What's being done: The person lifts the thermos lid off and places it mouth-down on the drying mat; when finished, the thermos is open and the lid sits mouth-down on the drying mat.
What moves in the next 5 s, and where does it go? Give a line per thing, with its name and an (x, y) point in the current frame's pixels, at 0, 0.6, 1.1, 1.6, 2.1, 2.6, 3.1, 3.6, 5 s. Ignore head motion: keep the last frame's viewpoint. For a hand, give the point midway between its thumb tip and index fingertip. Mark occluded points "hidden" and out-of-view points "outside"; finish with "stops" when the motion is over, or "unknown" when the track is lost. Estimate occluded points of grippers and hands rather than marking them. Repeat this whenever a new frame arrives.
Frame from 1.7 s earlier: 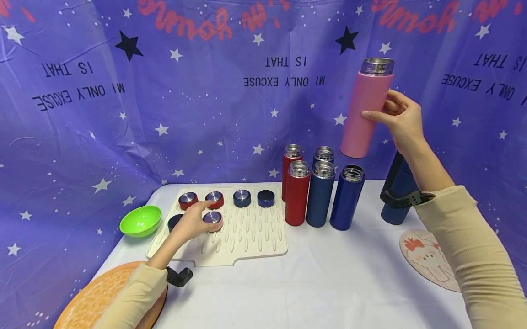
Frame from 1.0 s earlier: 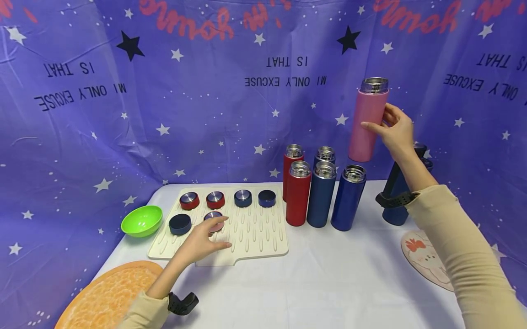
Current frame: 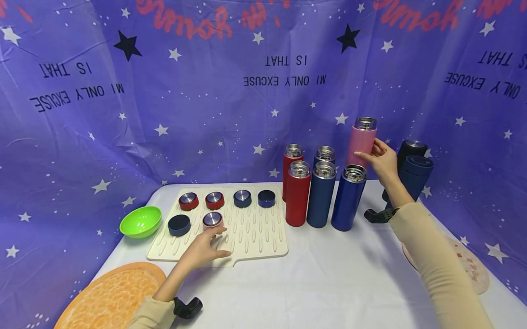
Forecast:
pink thermos body: (361, 143) (353, 155) (346, 162) stops
right hand: (365, 144) (360, 161) (357, 168) (355, 174) (367, 169) (381, 163) (404, 167) (426, 168) (415, 184)

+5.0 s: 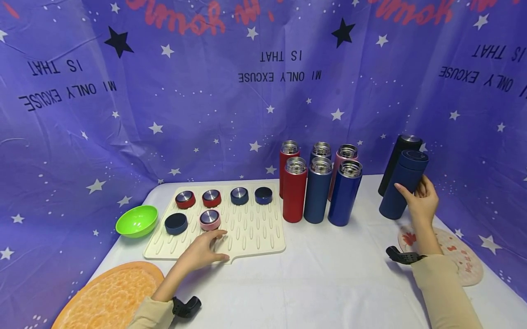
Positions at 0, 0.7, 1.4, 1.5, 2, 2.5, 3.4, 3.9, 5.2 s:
navy blue thermos body: (402, 187) (403, 189) (404, 179) (404, 177) (394, 174) (369, 183) (324, 206) (307, 220) (290, 247)
navy blue thermos lid: (414, 159) (414, 161) (413, 145) (414, 142) (399, 134) (371, 143) (312, 171) (286, 195) (256, 235)
left hand: (226, 246) (226, 246) (226, 247) (226, 247) (226, 244) (231, 235) (247, 213) (254, 215) (263, 240)
right hand: (410, 179) (410, 180) (412, 167) (412, 165) (399, 161) (374, 171) (325, 195) (303, 212) (281, 242)

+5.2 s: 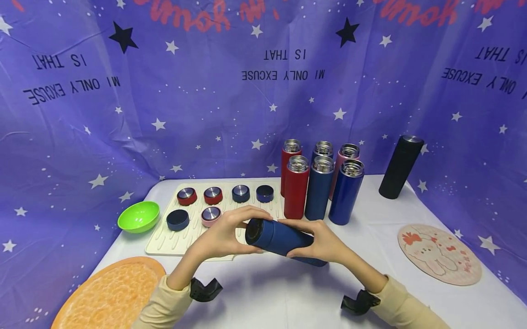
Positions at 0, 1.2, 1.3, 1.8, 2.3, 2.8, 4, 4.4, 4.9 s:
navy blue thermos body: (293, 244) (293, 244) (292, 243) (294, 244) (293, 244) (296, 245) (304, 244) (302, 236) (302, 235)
left hand: (266, 237) (265, 227) (265, 229) (263, 232) (264, 226) (266, 232) (269, 237) (268, 230) (269, 229)

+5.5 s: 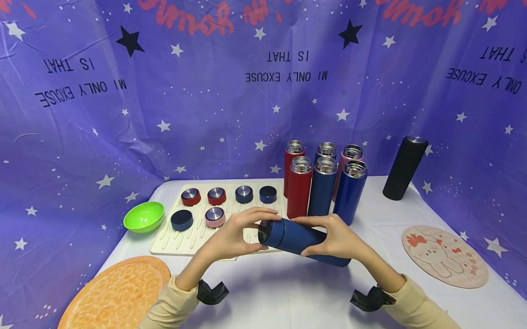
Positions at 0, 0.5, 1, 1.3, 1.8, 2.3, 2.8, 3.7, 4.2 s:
navy blue thermos body: (308, 243) (305, 233) (306, 235) (306, 237) (305, 233) (306, 235) (310, 245) (307, 227) (308, 228)
navy blue thermos lid: (271, 232) (269, 224) (270, 226) (269, 230) (268, 223) (268, 226) (272, 235) (263, 219) (255, 212)
left hand: (272, 234) (270, 225) (271, 228) (271, 232) (270, 225) (273, 227) (275, 237) (267, 219) (258, 212)
right hand: (295, 239) (294, 233) (295, 235) (294, 237) (293, 233) (294, 235) (297, 240) (297, 228) (302, 223)

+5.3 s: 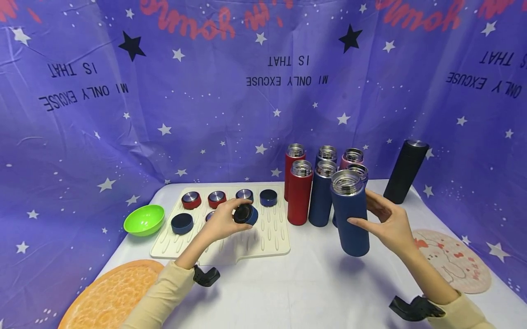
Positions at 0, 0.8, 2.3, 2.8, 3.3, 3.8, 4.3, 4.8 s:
navy blue thermos body: (351, 214) (389, 198) (385, 179) (377, 180) stops
left hand: (250, 216) (251, 216) (247, 217) (247, 217) (246, 215) (243, 215) (243, 234) (240, 249)
right hand: (356, 206) (397, 188) (393, 170) (383, 170) (381, 173) (382, 174) (387, 179) (401, 176)

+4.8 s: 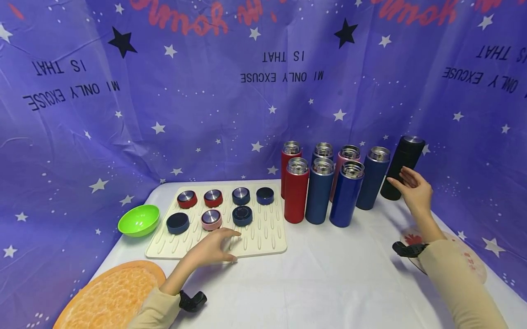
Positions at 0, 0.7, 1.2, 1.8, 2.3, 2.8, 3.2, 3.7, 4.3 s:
black thermos with lid: (402, 167) (402, 167) (402, 166) (403, 166) (409, 170) (417, 171) (422, 172) (414, 178) (371, 198)
right hand: (398, 173) (415, 157) (412, 155) (411, 157) (415, 161) (421, 161) (424, 162) (413, 170) (371, 189)

